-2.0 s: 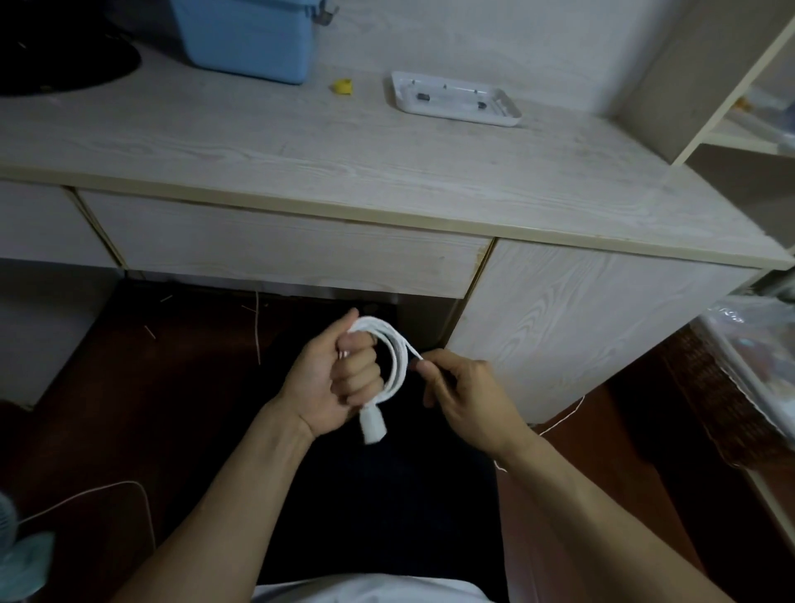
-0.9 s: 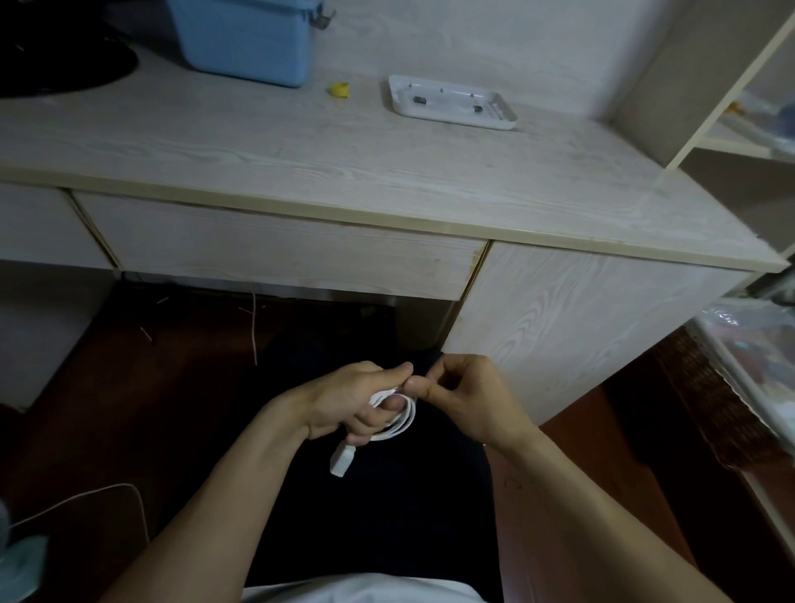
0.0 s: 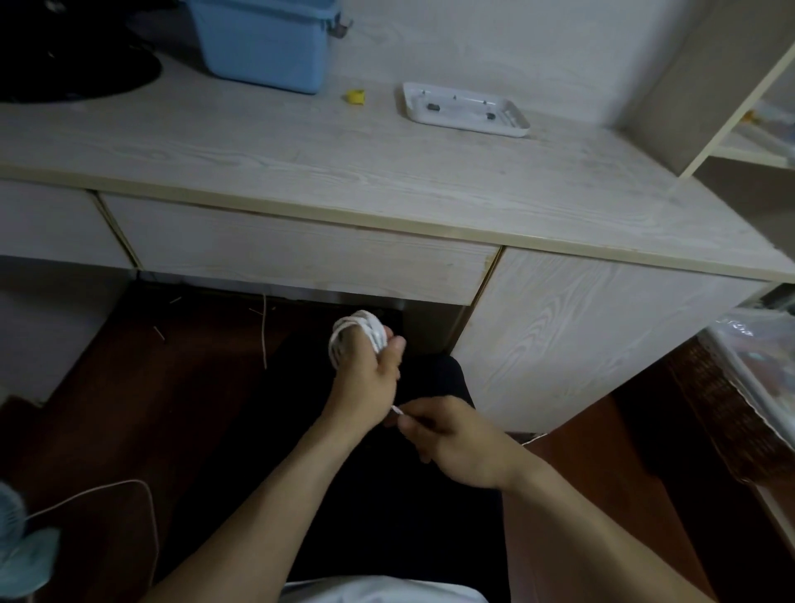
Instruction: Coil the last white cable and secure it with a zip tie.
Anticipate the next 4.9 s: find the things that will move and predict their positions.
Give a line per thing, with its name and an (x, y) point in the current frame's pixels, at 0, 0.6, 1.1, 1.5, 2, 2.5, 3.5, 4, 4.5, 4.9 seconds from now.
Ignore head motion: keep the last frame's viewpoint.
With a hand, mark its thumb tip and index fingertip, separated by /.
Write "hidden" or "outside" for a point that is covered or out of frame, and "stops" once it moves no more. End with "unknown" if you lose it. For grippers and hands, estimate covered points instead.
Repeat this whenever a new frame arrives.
white power cable: (359, 337) (402, 408) (379, 340) (395, 357) (397, 434) (386, 350) (406, 389) (376, 333) (390, 416) (395, 380)
left hand: (395, 339)/(387, 339) (422, 348)/(386, 390) (346, 289)/(369, 308) (425, 363)/(417, 386) (438, 386)/(410, 439) (355, 307)/(362, 336) (439, 396)/(424, 406) (384, 306)/(382, 327) (412, 403)/(399, 433) (393, 322)/(370, 363)
right hand: (397, 413)/(397, 435) (437, 363)/(452, 391) (417, 391)/(415, 413) (409, 416)/(402, 425) (417, 403)/(433, 403) (456, 370)/(447, 379) (434, 414)/(446, 399) (459, 375)/(455, 400) (504, 329)/(490, 355) (482, 336)/(475, 374)

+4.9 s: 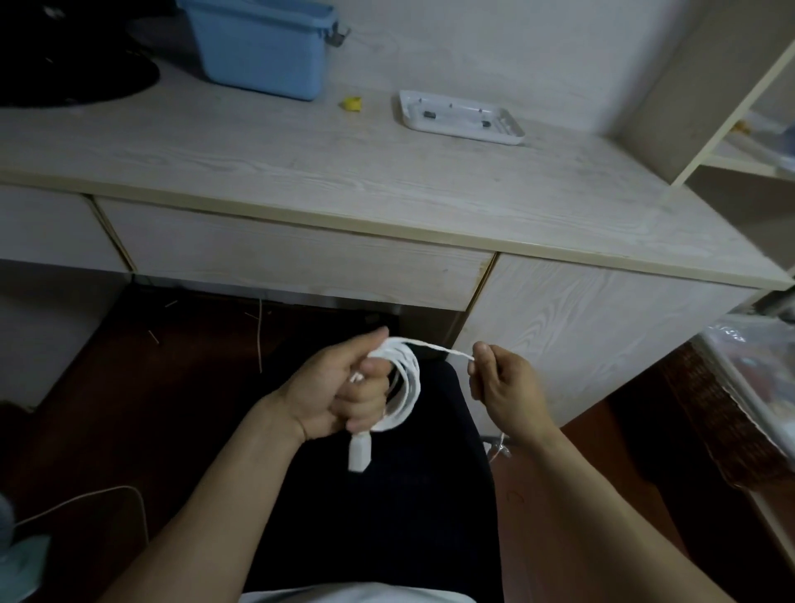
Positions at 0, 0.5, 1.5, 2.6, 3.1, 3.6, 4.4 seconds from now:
white power cable: (389, 385) (345, 351) (364, 344) (408, 378) (328, 337) (397, 396) (373, 345)
left hand: (387, 328)/(364, 369) (313, 309)/(345, 324) (329, 293)/(335, 332) (398, 321)/(387, 369) (297, 296)/(320, 313) (434, 361)/(425, 411) (383, 314)/(374, 323)
right hand: (476, 342)/(469, 379) (406, 435)/(387, 426) (435, 366)/(425, 383) (500, 333)/(490, 362) (425, 416)/(410, 416) (434, 377)/(428, 375) (413, 403)/(403, 399)

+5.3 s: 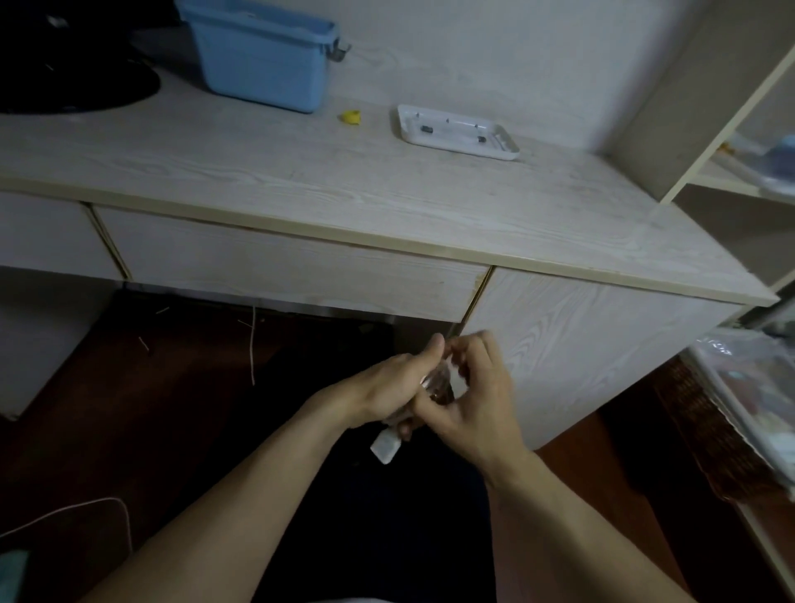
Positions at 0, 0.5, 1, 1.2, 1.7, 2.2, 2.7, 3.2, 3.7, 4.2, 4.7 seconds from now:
white power cable: (422, 398) (426, 298) (430, 145) (414, 137) (338, 84) (326, 96) (339, 79) (348, 97) (341, 100) (348, 89) (368, 104)
yellow cable tie: (352, 118) (352, 118) (352, 118) (352, 118) (352, 112) (353, 105) (353, 97) (364, 94) (363, 96) (374, 99) (385, 108)
left hand: (450, 331)/(444, 407) (454, 282)/(468, 290) (458, 95)/(423, 141) (431, 142)/(426, 143) (339, 65)/(343, 71) (318, 72)/(337, 89) (338, 68)/(342, 92) (357, 83)/(354, 104) (344, 84)/(341, 110) (356, 83)/(355, 100) (371, 105)/(373, 103)
right hand: (412, 378)/(435, 355) (431, 229)/(424, 253) (459, 75)/(450, 115) (454, 92)/(430, 115) (371, 56)/(363, 89) (366, 88)/(370, 105) (343, 97)/(344, 107) (357, 95)/(351, 112) (364, 98)/(364, 113) (362, 106)/(377, 111) (370, 119)/(381, 117)

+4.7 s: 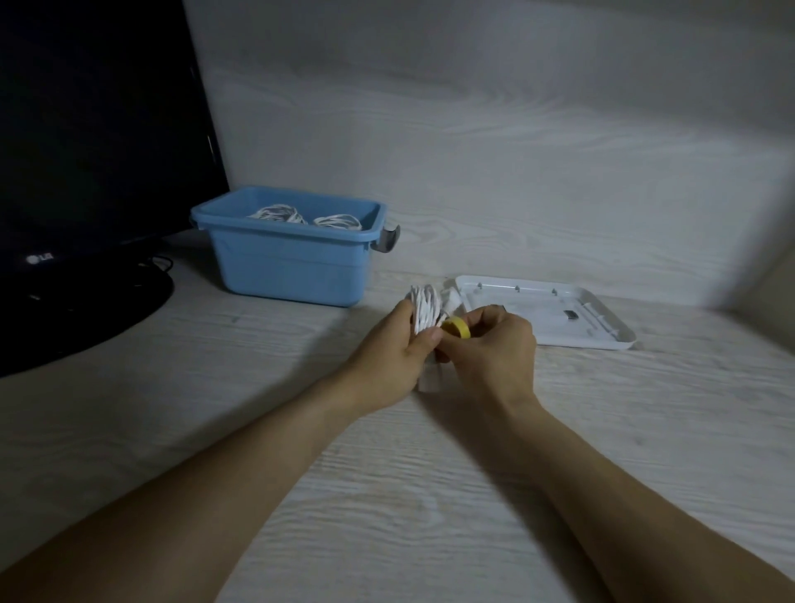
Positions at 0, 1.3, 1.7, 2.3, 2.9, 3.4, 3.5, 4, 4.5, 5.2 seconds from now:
white power cable: (430, 317) (413, 343) (427, 344) (427, 353) (448, 342) (452, 353) (453, 349) (429, 349) (433, 344) (424, 362)
yellow cable tie: (457, 327) (432, 315) (440, 316) (444, 298) (446, 310) (444, 331) (443, 326) (423, 322) (431, 327) (421, 321)
left hand: (436, 322)/(436, 312) (417, 324)/(425, 344) (424, 344)/(431, 365) (452, 348)/(443, 347) (422, 330)/(436, 322) (425, 333)/(449, 319) (422, 332)/(442, 321) (430, 316)/(410, 338) (422, 312)/(435, 326) (425, 349)/(433, 357)
right hand: (433, 337)/(451, 338) (423, 321)/(424, 316) (443, 314)/(448, 317) (441, 289)/(447, 295) (443, 303)/(456, 311) (438, 329)/(438, 340) (447, 326)/(441, 336) (442, 316)/(442, 302) (439, 330)/(427, 313) (426, 329)/(423, 322)

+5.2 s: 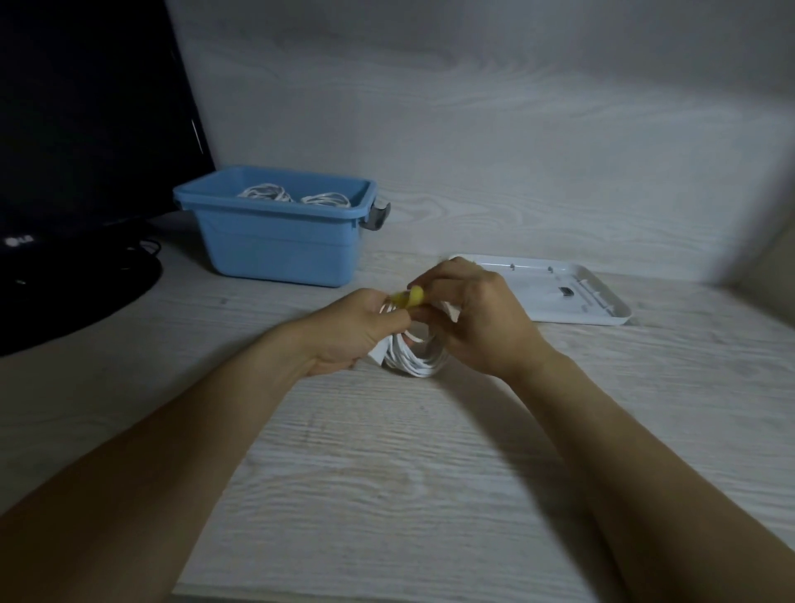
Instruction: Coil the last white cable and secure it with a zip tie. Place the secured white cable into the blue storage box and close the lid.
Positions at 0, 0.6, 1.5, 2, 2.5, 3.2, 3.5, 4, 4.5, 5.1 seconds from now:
white power cable: (411, 339) (408, 339) (407, 335) (394, 311) (283, 114) (297, 185) (375, 203) (388, 205) (404, 208) hidden
yellow cable tie: (406, 297) (404, 297) (402, 298) (382, 287) (276, 127) hidden hidden hidden hidden hidden
blue storage box: (278, 226) (278, 226) (278, 226) (278, 226) (278, 226) (292, 221) (369, 238) (401, 248) stops
white box lid: (538, 291) (538, 291) (538, 291) (538, 291) (538, 291) (539, 288) (560, 262) (565, 214) (513, 134) (426, 196)
left hand: (413, 326)/(420, 334) (411, 284)/(436, 317) (401, 272)/(397, 300) (367, 263)/(374, 294) (272, 135)/(277, 117) (322, 214)/(322, 199) (400, 237)/(405, 226) (426, 233)/(421, 251) (377, 166)/(345, 131) (349, 190)/(322, 179)
right hand: (414, 305)/(410, 299) (407, 306)/(414, 295) (409, 305)/(407, 300) (399, 291)/(402, 264) (436, 277)/(437, 281) (493, 296)/(489, 302) (538, 257)/(540, 264) (606, 243)/(597, 246) (655, 215)/(620, 216) (543, 218)/(507, 246)

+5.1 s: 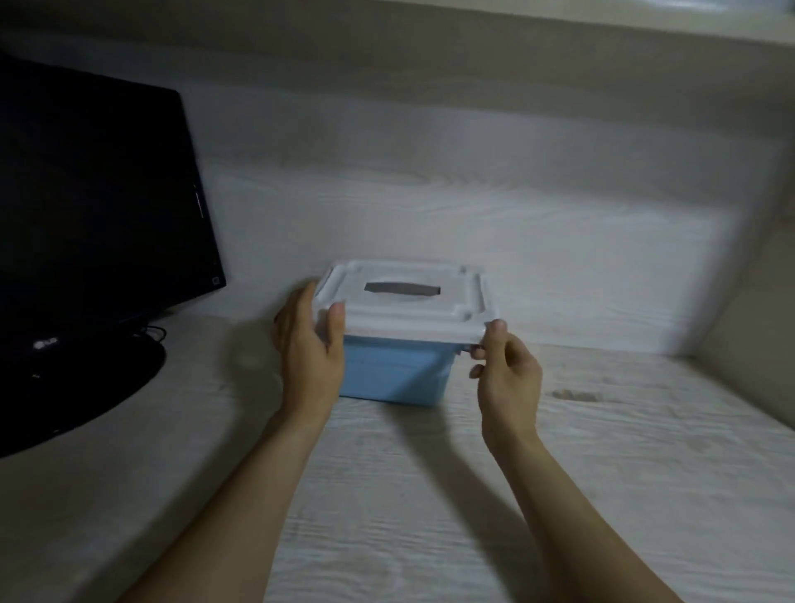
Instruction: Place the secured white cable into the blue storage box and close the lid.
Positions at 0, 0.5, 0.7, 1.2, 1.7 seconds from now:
white box lid: (404, 298) (382, 306) (381, 309) (380, 311) (391, 306)
left hand: (338, 301)/(315, 285) (319, 310)/(311, 304) (311, 307)/(306, 308) (289, 308)/(295, 306) (309, 308)/(300, 292)
right hand: (500, 321)/(473, 342) (443, 348)/(470, 312) (449, 342)/(463, 317) (441, 348)/(479, 314) (439, 337)/(473, 305)

